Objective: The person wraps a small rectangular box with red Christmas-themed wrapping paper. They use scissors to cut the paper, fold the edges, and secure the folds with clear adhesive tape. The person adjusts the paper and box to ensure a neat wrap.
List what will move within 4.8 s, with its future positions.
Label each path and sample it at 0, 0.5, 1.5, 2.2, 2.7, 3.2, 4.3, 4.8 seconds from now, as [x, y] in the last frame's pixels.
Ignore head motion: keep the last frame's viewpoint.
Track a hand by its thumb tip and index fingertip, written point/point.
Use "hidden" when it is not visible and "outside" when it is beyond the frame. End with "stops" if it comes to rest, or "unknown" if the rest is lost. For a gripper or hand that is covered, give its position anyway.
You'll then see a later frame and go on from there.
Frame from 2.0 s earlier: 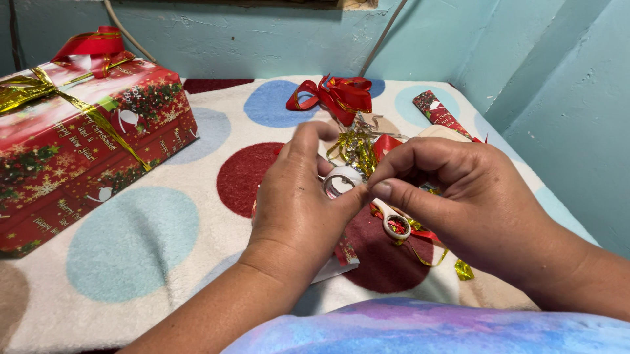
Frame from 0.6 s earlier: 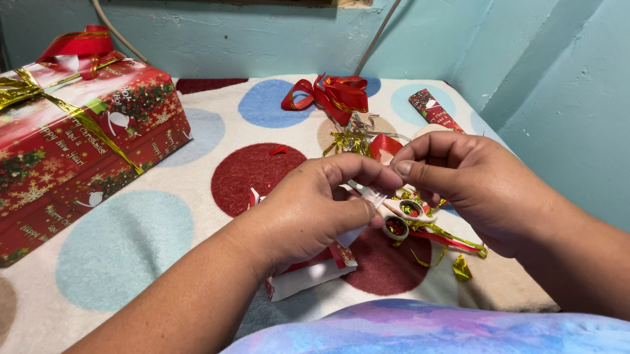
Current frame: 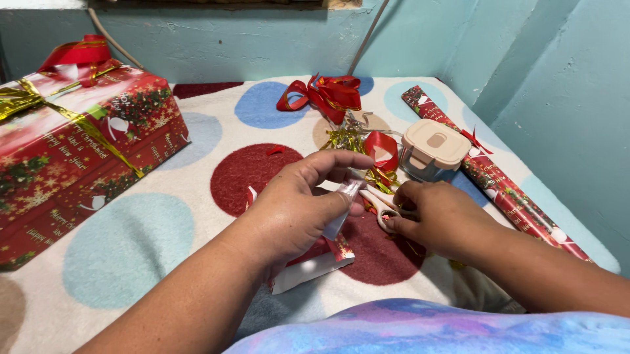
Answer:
small roll of clear tape: [338, 214] [310, 221] [295, 225] [285, 229] [280, 223] hidden [321, 212] [346, 212]
scissors with cream handles: [379, 204] [383, 201] [387, 221] [387, 207] [398, 221] [397, 216] stops
piece of clear tape: hidden hidden hidden hidden hidden [357, 154] [362, 115] [349, 116]
tangle of gold and red ribbon: [352, 148] [372, 177] [369, 178] [367, 176] stops
left hand: [357, 196]/[377, 163] [327, 204]/[344, 176] [315, 205]/[331, 171] [309, 212]/[324, 164] [298, 204]/[287, 130] [322, 210]/[318, 116] [331, 156]/[287, 121] [347, 132]/[305, 114]
right hand: [383, 224]/[400, 206] [411, 222]/[401, 204] [424, 261]/[403, 253] [411, 247]/[391, 230] [427, 242]/[424, 224] [393, 160]/[380, 166] [367, 163]/[369, 122] [349, 187]/[345, 116]

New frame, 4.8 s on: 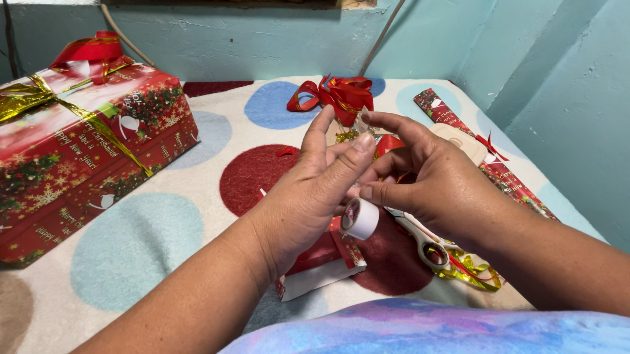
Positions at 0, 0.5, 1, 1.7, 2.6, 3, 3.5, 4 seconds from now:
small roll of clear tape: [359, 218] [428, 165] [443, 177] [438, 178] stops
small box partly wrapped in red Christmas paper: [317, 256] [317, 256] [317, 256] [317, 256] [309, 241] [299, 241] [304, 237] [303, 237]
piece of clear tape: [361, 120] [439, 115] [458, 128] hidden [341, 177] [333, 186] hidden hidden
left hand: [362, 137]/[317, 117] [362, 146]/[325, 143] [383, 166]/[354, 161] [373, 165]/[346, 161] [279, 239]/[274, 223] [284, 242]/[285, 220] [301, 239]/[293, 222] [292, 239]/[297, 223]
right hand: [361, 192]/[357, 120] [433, 150]/[440, 117] [452, 159]/[461, 131] [450, 164]/[490, 128] [348, 223]/[343, 184] [338, 232]/[334, 186] [340, 243]/[331, 189] [339, 234]/[333, 194]

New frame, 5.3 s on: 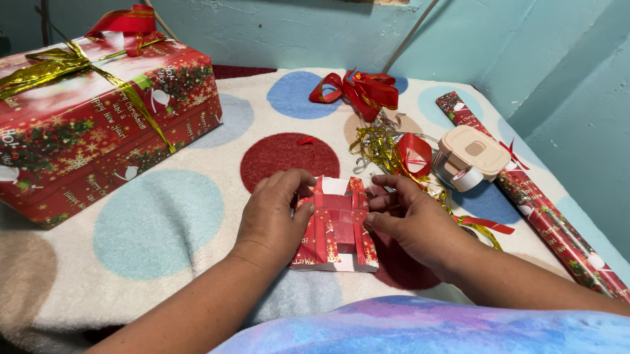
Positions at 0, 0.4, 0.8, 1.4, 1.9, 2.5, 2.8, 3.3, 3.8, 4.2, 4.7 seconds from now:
left hand: [312, 206]/[309, 186] [314, 208]/[295, 183] [315, 208]/[301, 185] [315, 210]/[301, 186] [316, 209]/[302, 186] [316, 210]/[305, 184] [315, 211]/[302, 193] [313, 212]/[297, 192] [315, 214]/[299, 195] [318, 213]/[302, 193] [316, 214]/[300, 186]
right hand: [371, 220]/[372, 186] [361, 230]/[366, 179] [361, 232]/[364, 175] [361, 231]/[355, 177] [357, 231]/[352, 178] [357, 233]/[354, 174] [356, 233]/[353, 171] [355, 234]/[361, 167] [357, 235]/[358, 174] [357, 234]/[359, 176] [357, 234]/[366, 160]

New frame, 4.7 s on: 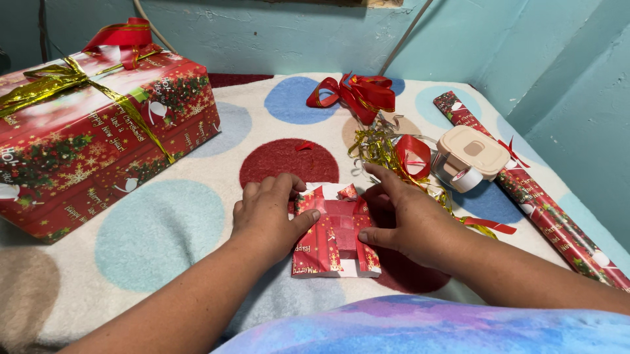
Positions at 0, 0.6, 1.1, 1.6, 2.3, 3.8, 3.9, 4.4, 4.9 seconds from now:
left hand: [316, 218]/[299, 191] [320, 222]/[301, 191] [320, 225]/[302, 194] [316, 225]/[306, 217] [317, 233]/[296, 192] [315, 255]/[317, 232] [319, 254]/[322, 229] [323, 256]/[326, 233] [325, 257]/[327, 236]
right hand: [357, 237]/[364, 162] [360, 236]/[370, 165] [360, 236]/[370, 163] [361, 239]/[358, 160] [358, 237]/[370, 170] [361, 245]/[354, 196] [363, 240]/[353, 201] [364, 223]/[355, 218] [351, 207]/[342, 210]

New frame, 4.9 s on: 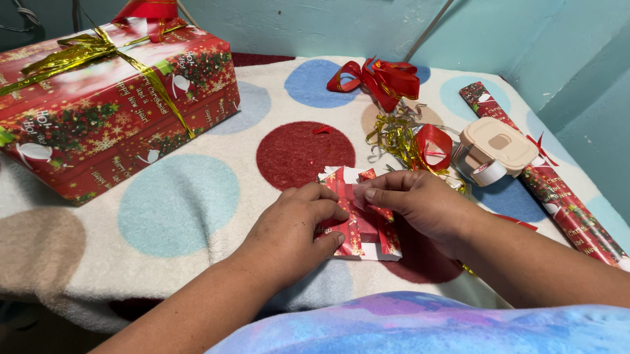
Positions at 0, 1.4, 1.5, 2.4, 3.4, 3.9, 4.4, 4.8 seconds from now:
left hand: [338, 240]/[342, 219] [347, 234]/[340, 220] [347, 234]/[342, 217] [347, 234]/[347, 197] [347, 234]/[354, 211] [341, 240]/[335, 213] [343, 237]/[342, 217] [345, 235]/[346, 218]
right hand: [367, 192]/[358, 195] [361, 195]/[360, 195] [359, 198]/[357, 195] [358, 208]/[355, 202] [364, 201]/[354, 201] [365, 196]/[356, 198] [372, 184]/[364, 194] [363, 202]/[356, 209]

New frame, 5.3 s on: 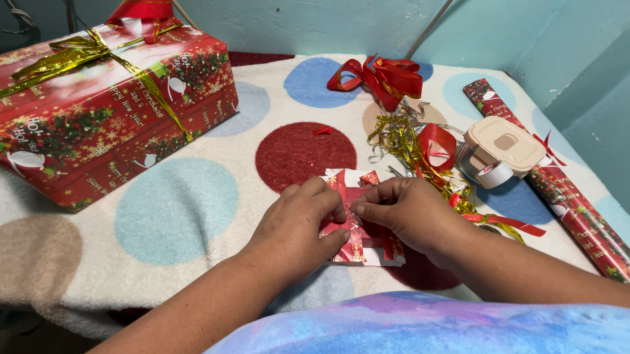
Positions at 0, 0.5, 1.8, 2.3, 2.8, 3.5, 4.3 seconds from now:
small box partly wrapped in red Christmas paper: [359, 221] [358, 221] [356, 222] [359, 221] [360, 222] [361, 217] [329, 191]
left hand: [345, 237]/[335, 222] [344, 239]/[331, 226] [345, 234]/[348, 214] [347, 237]/[350, 215] [343, 240]/[349, 225] [347, 234]/[341, 188] [313, 161]/[291, 145]
right hand: [358, 209]/[357, 213] [354, 219]/[359, 216] [351, 224]/[369, 211] [359, 212]/[361, 212] [358, 216]/[364, 205] [385, 196]/[388, 186] [366, 195]/[367, 171]

